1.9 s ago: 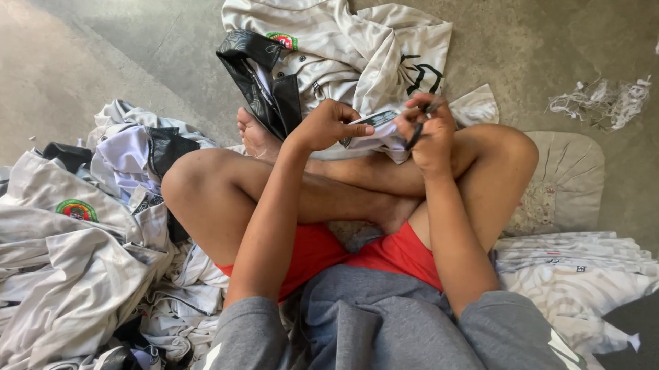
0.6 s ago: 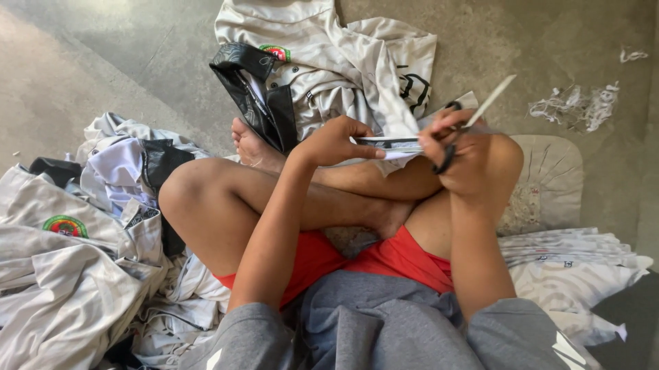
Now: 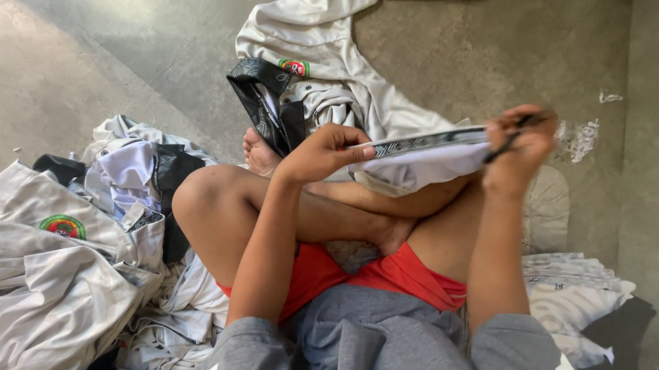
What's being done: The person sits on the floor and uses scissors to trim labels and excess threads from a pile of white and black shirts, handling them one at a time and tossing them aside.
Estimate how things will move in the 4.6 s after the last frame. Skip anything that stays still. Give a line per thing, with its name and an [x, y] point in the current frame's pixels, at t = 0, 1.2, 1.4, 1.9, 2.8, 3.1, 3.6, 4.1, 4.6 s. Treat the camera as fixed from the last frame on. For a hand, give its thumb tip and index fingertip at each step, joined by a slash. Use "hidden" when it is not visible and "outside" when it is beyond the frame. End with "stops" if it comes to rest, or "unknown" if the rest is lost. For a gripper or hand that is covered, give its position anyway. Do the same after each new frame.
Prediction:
black-handled scissors: [521, 129] [505, 132] [421, 149] [521, 133] [465, 124] [462, 113] [416, 133] [457, 131] [450, 138]
white long-sleeved shirt with black collar: [340, 98] [339, 100] [340, 96] [340, 101] [344, 97] [342, 86] [343, 88] [341, 90] [342, 81]
left hand: [375, 151]/[367, 163] [382, 160]/[364, 168] [389, 155]/[379, 165] [378, 162]/[365, 167] [377, 150]/[373, 154] [384, 134]/[383, 138] [392, 131]/[389, 137] [386, 146]/[386, 144] [384, 129]/[386, 120]
right hand: [490, 121]/[522, 114] [470, 128]/[492, 125] [394, 158]/[407, 147] [481, 131]/[508, 129] [427, 124]/[450, 125] [434, 105]/[457, 108] [382, 141]/[402, 136] [423, 120]/[448, 124] [423, 122]/[446, 125]

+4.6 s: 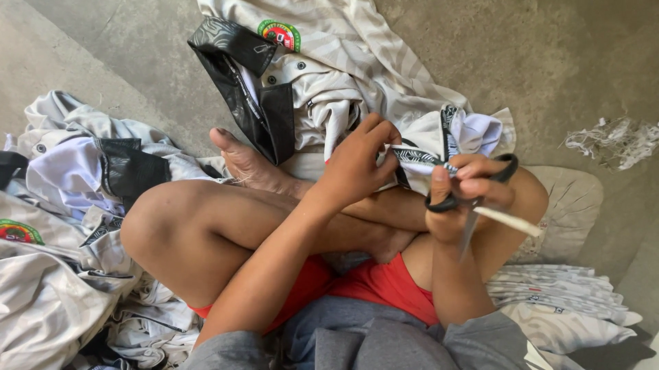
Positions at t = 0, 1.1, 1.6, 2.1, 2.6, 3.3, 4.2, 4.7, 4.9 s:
black-handled scissors: [475, 206] [538, 153] [459, 174] [441, 154] [456, 149] [423, 158] [450, 151] [456, 163] [398, 171]
left hand: [390, 156]/[394, 146] [383, 165]/[397, 162] [374, 137]/[379, 124] [385, 147]/[391, 127] [403, 164]/[391, 154] [356, 106]/[364, 105] [402, 144]/[391, 131] [370, 127]/[371, 127] [358, 121]/[358, 117]
right hand: [443, 171]/[473, 187] [488, 130]/[515, 141] [412, 149]/[430, 158] [398, 145]/[418, 151] [411, 136]/[433, 142] [380, 147]/[403, 154] [402, 143]/[423, 150] [409, 151]/[432, 157] [375, 169]/[391, 160]

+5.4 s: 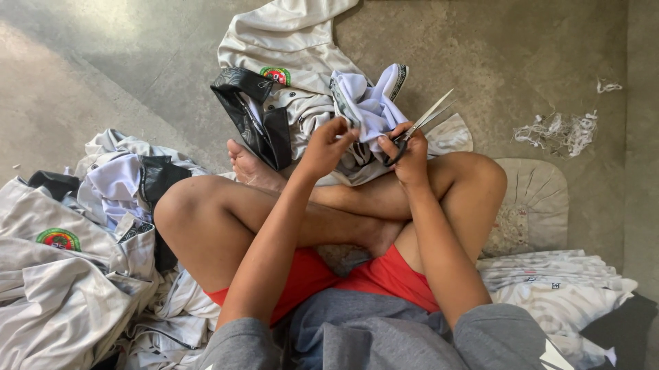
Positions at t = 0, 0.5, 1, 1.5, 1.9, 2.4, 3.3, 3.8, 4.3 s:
black-handled scissors: [411, 131] [413, 133] [383, 152] [406, 143] [402, 144] [418, 137] [396, 151] [528, 99] [459, 92]
left hand: [355, 131]/[351, 136] [376, 155]/[374, 143] [355, 126]/[349, 114] [368, 139]/[365, 126] [378, 149]/[351, 117] [353, 125]/[354, 132] [359, 126]/[358, 135] [349, 162]/[341, 142] [340, 158]/[326, 139]
right hand: [379, 137]/[394, 135] [385, 131]/[400, 132] [356, 154]/[375, 149] [377, 139]/[389, 143] [373, 142]/[385, 146] [380, 136]/[396, 142] [385, 139]/[391, 143] [524, 89]/[533, 91] [442, 86]/[454, 86]

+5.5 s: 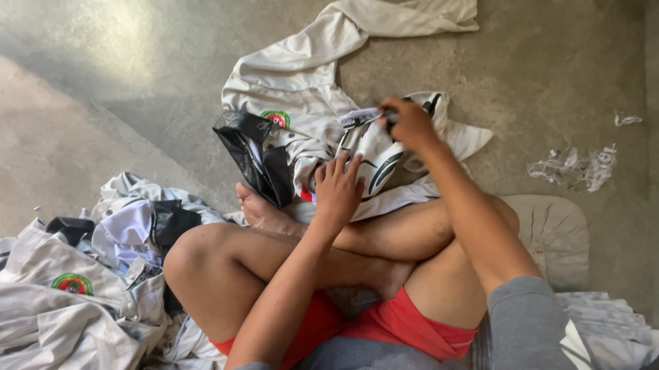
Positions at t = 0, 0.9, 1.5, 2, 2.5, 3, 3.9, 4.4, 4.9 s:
black-handled scissors: [393, 117] [435, 95] [443, 119] [382, 164] [381, 177] [397, 162] [376, 192] [401, 171] [394, 173]
white long-sleeved shirt with black collar: [329, 139] [338, 138] [337, 139] [351, 107] [348, 114] stops
left hand: [361, 180]/[358, 157] [353, 182]/[342, 169] [299, 148]/[294, 140] [300, 152]/[286, 149] [232, 137]/[238, 140] [376, 224]/[362, 193] [342, 177]/[337, 186] [349, 175]/[355, 175] [337, 172]/[345, 163]
right hand: [380, 123]/[381, 110] [429, 85]/[434, 97] [432, 122]/[444, 110] [381, 173]/[379, 148] [399, 191]/[385, 179] [377, 168]/[384, 166] [361, 189]/[374, 185] [368, 177]/[380, 175] [364, 178]/[377, 172]

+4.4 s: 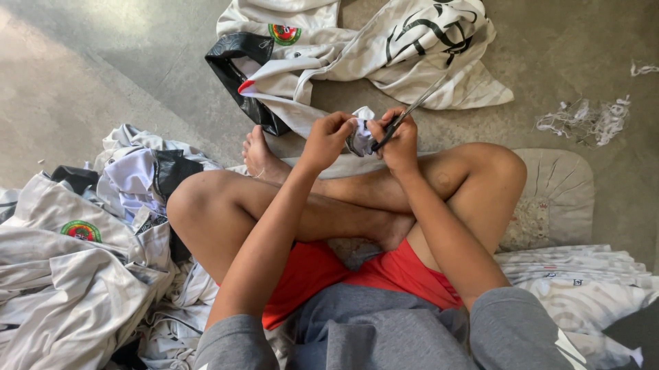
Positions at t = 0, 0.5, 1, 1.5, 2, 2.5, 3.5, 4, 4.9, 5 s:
black-handled scissors: [405, 113] [397, 116] [385, 126] [402, 117] [417, 113] [405, 116] [497, 108] [507, 112] [360, 136] [358, 136]
left hand: [352, 120]/[358, 121] [339, 113]/[347, 105] [329, 106]/[338, 96] [340, 118]/[338, 100] [343, 118]/[341, 106] [363, 131]/[357, 117] [303, 110]/[280, 91] [337, 120]/[333, 114] [271, 101]/[268, 115] [271, 95]/[260, 101]
right hand: [371, 120]/[383, 118] [366, 121]/[380, 117] [356, 129]/[375, 124] [366, 128]/[389, 117] [382, 113]/[403, 110] [379, 120]/[390, 115] [486, 87]/[499, 96] [484, 90]/[494, 101] [359, 145]/[365, 129] [366, 144]/[362, 127]

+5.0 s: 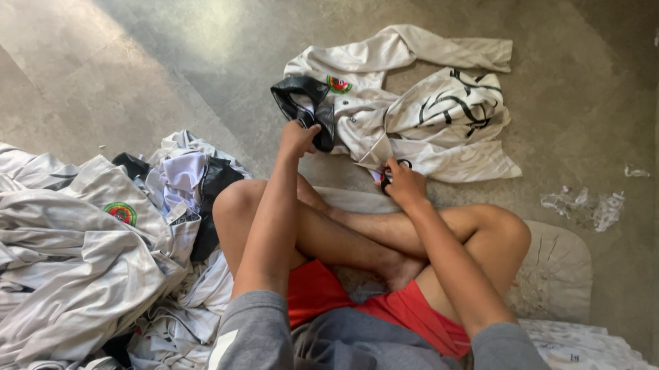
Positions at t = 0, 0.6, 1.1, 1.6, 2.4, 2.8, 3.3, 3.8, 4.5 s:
black-handled scissors: [383, 176] [436, 157] [378, 181] [383, 194] [468, 142] [491, 152] [512, 141] [494, 138] [458, 166]
white long-sleeved shirt with black collar: [389, 113] [386, 116] [384, 114] [384, 121] [373, 121] [379, 128] [387, 126] [377, 129] [390, 131]
left hand: [317, 127]/[305, 131] [294, 104]/[280, 112] [312, 134]/[295, 93] [319, 151]/[315, 144] [322, 148]/[295, 136] [398, 132]/[383, 102] [389, 198]/[394, 189] [419, 117]/[397, 118] [418, 199]/[421, 197]
right hand: [389, 184]/[388, 169] [424, 168]/[431, 161] [380, 191]/[382, 174] [371, 213]/[377, 201] [455, 150]/[469, 143] [477, 164]/[479, 164] [493, 131]/[499, 141] [468, 142]/[482, 147] [447, 175]/[454, 173]

